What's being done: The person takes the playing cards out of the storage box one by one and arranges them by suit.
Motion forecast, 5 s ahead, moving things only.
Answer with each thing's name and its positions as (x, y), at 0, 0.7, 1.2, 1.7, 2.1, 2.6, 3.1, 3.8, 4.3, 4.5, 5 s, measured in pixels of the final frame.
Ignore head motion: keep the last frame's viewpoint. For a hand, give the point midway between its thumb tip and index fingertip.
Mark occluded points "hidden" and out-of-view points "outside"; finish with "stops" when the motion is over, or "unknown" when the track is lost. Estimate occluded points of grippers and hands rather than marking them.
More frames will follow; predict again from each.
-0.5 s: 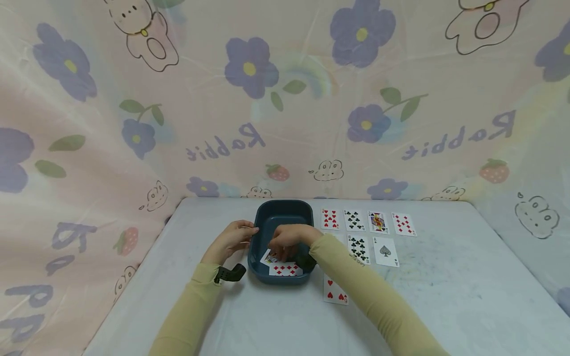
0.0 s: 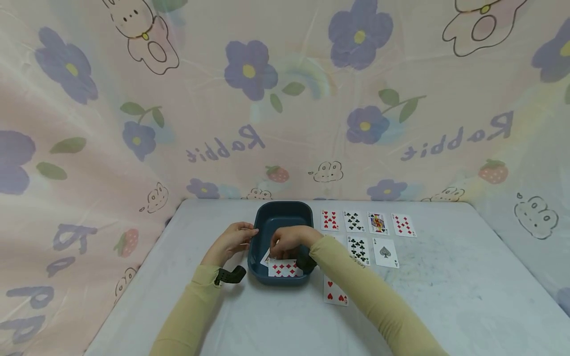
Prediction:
ten of diamonds card: (284, 268) (289, 244) (331, 238) (369, 241) (403, 246) (417, 253) stops
right hand: (274, 258) (290, 234) (336, 228) (378, 232) (412, 240) (430, 248) (432, 246) (389, 217) (315, 208) (295, 215) (277, 233)

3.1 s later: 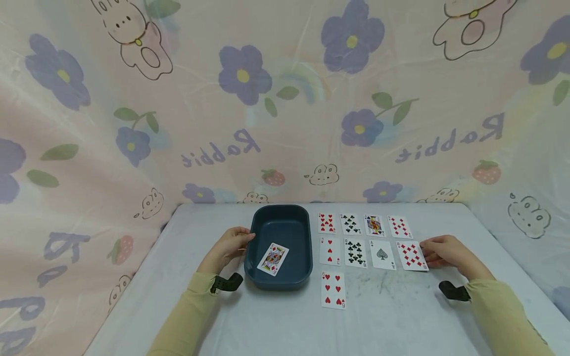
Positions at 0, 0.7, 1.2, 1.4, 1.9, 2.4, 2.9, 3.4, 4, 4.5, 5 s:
queen of diamonds card: (273, 258) (273, 258) (273, 258) (273, 258) (273, 258) (270, 269) (270, 267) (275, 256) (330, 235) (402, 262) (429, 300)
right hand: (428, 247) (385, 219) (311, 211) (291, 218) (273, 237) (271, 243) (270, 248) (283, 243) (344, 229) (420, 268) (452, 308)

